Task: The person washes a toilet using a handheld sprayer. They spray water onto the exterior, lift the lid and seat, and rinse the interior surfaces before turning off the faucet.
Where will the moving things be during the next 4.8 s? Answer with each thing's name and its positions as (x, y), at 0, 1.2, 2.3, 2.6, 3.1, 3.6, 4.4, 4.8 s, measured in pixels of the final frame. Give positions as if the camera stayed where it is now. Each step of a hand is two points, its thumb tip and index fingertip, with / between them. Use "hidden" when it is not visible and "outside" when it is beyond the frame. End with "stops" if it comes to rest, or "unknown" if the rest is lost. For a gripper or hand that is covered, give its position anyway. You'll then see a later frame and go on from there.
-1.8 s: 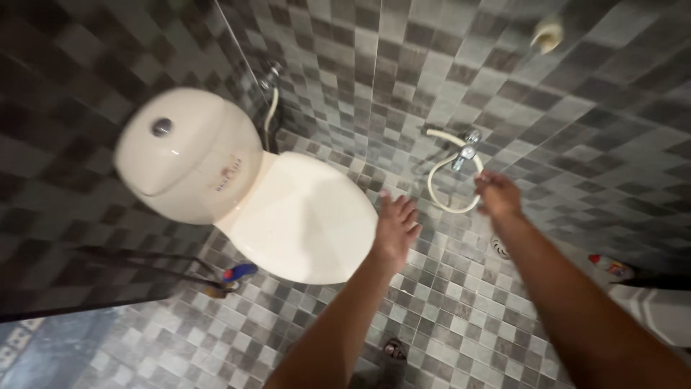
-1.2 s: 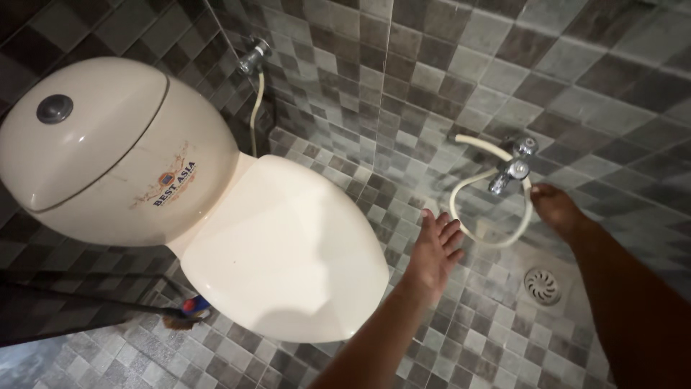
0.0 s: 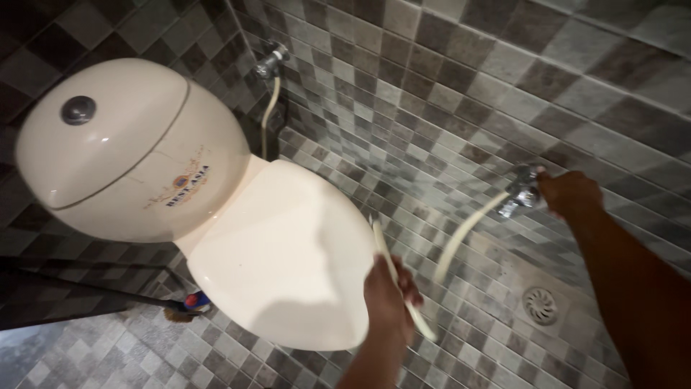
cream sprayer hose with metal nozzle: (380, 240) (335, 292) (301, 345) outside hidden hidden hidden hidden
chrome faucet knob: (539, 176) (536, 175) (540, 191) stops
left hand: (378, 256)/(399, 265) (358, 309)/(383, 313) (363, 312)/(389, 313) (382, 333)/(396, 322) (304, 329)/(319, 309) (175, 263)/(211, 234) (197, 148)/(197, 138) (185, 186)/(207, 175)
right hand: (560, 174)/(568, 178) (535, 175)/(559, 176) (392, 267)/(389, 257) (359, 304)/(357, 272) (300, 312)/(296, 263) (232, 308)/(228, 254) (190, 326)/(186, 255) (198, 297)/(192, 234)

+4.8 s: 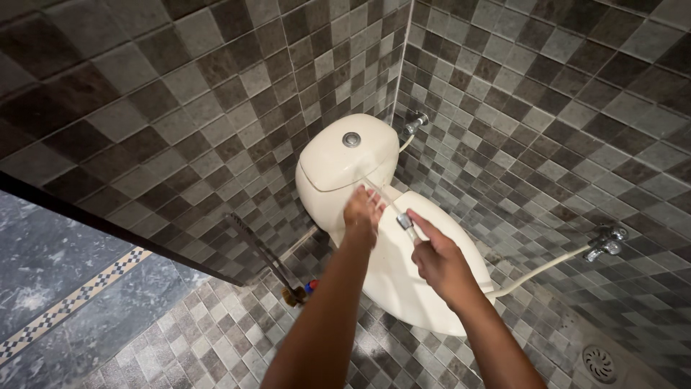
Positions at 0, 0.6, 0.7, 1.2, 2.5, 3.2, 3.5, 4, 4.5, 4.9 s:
cream sprayer hose with metal nozzle: (411, 231) (419, 266) (426, 279) (440, 310) (488, 365) (482, 374) outside outside (459, 314) (415, 259)
left hand: (362, 191)/(365, 188) (374, 257)/(371, 243) (378, 258)/(375, 245) (396, 236)/(394, 229) (387, 270)/(398, 274) (383, 292)/(389, 298) (414, 319)/(405, 321) (412, 317)/(408, 315) (408, 322)/(410, 325) (398, 305)/(400, 313)
right hand: (420, 246)/(413, 213) (427, 277)/(418, 250) (433, 291)/(425, 263) (444, 320)/(442, 294) (491, 382)/(487, 354) (484, 387)/(478, 363) outside/(481, 377) outside/(494, 380) (467, 333)/(455, 305) (426, 274)/(414, 245)

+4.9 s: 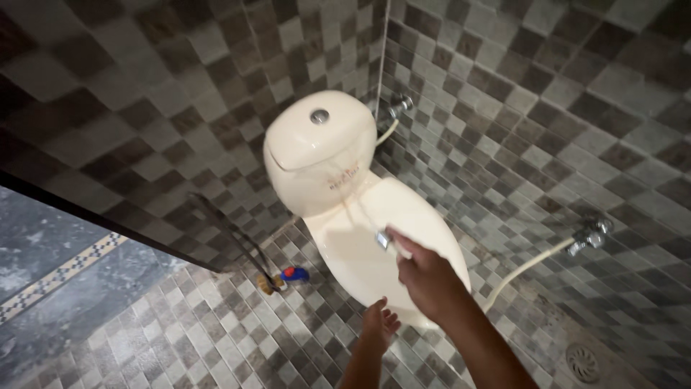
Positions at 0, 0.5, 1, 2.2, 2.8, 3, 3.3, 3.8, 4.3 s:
cream sprayer hose with metal nozzle: (390, 246) (362, 226) (380, 198) (381, 206) (381, 212) (361, 230) (381, 248) (382, 276) (436, 339)
left hand: (383, 297)/(386, 305) (344, 241)/(351, 237) (335, 236)/(343, 233) (376, 211)/(390, 218) (376, 219)/(386, 230) (363, 233)/(372, 246) (378, 254)/(389, 266) (380, 281)/(394, 289) (388, 315)/(395, 325)
right hand: (400, 262)/(391, 232) (371, 237)/(365, 208) (383, 203)/(381, 177) (386, 215)/(382, 201) (381, 222)/(380, 209) (368, 236)/(364, 224) (384, 258)/(383, 245) (387, 286)/(386, 274) (441, 347)/(431, 336)

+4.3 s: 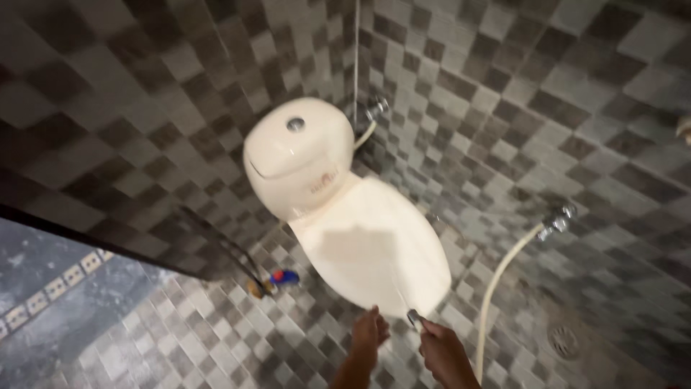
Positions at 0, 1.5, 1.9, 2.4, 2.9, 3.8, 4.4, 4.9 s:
cream sprayer hose with metal nozzle: (418, 324) (471, 357) (479, 340) (428, 283) (376, 242) (388, 233) (371, 258) (376, 228)
cream toilet lid: (376, 246) (376, 246) (378, 238) (345, 174) (335, 168) stops
left hand: (375, 307)/(382, 316) (382, 315)/(382, 316) (372, 288)/(374, 291) (301, 212)/(313, 209) (294, 204)/(277, 188) (364, 239)/(377, 237) (345, 254)/(357, 247) (376, 228)/(378, 244)
right hand: (423, 331)/(414, 322) (481, 370)/(474, 357) (489, 356)/(478, 337) (434, 296)/(427, 277) (386, 255)/(377, 229) (392, 246)/(392, 224) (374, 268)/(372, 245) (377, 237)/(380, 218)

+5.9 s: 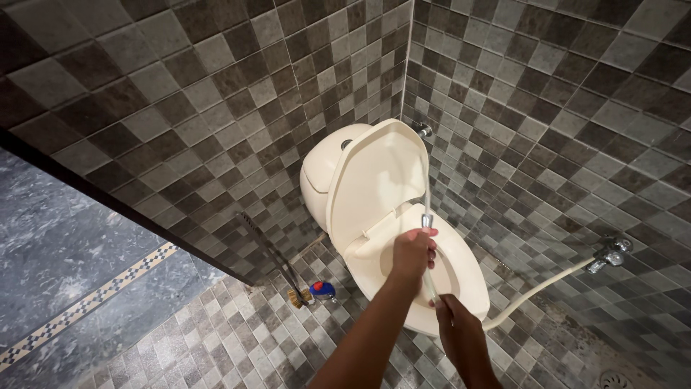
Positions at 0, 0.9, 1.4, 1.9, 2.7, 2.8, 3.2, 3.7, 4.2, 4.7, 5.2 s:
cream sprayer hose with metal nozzle: (428, 229) (381, 251) (417, 215) (388, 233) (408, 234) (413, 233) (379, 269) (384, 293) (395, 283) (379, 294) (392, 298)
left hand: (425, 231)/(436, 236) (381, 253)/(393, 253) (414, 218)/(424, 221) (392, 239)/(400, 236) (408, 242)/(416, 237) (411, 240)/(420, 237) (383, 272)/(389, 267) (387, 297)/(394, 296) (397, 286)/(406, 284) (383, 299)/(390, 296) (394, 302)/(402, 302)
right hand: (439, 302)/(434, 304) (419, 314)/(417, 317) (428, 288)/(427, 291) (426, 296)/(426, 299) (430, 303)/(431, 310) (429, 303)/(430, 309) (425, 322)/(425, 322) (423, 346)/(426, 345) (425, 344)/(428, 344) (420, 350)/(423, 351) (422, 361)/(423, 361)

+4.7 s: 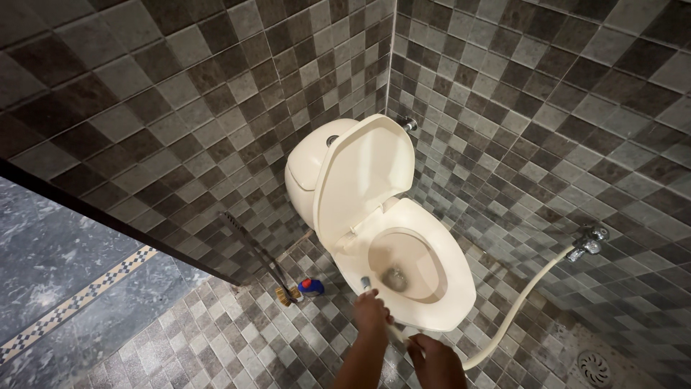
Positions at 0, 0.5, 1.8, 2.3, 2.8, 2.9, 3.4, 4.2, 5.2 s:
cream sprayer hose with metal nozzle: (367, 290) (380, 293) (420, 330) (369, 325) (392, 340) (402, 346) (439, 306) (458, 312) (421, 255)
cream toilet seat ring: (406, 265) (406, 265) (406, 265) (406, 265) (406, 265) (406, 265) (406, 265) (396, 261) (371, 196)
left hand: (371, 294)/(377, 290) (382, 297)/(390, 296) (416, 331)/(423, 341) (371, 326)/(378, 330) (391, 341)/(394, 349) (403, 346)/(402, 356) (439, 308)/(442, 316) (430, 340)/(419, 299) (347, 186)/(334, 182)
right hand: (408, 344)/(411, 344) (410, 354)/(411, 354) (419, 386)/(422, 386) (404, 374)/(408, 377) outside outside (447, 356)/(447, 362) (485, 361)/(478, 353) (460, 312)/(447, 305)

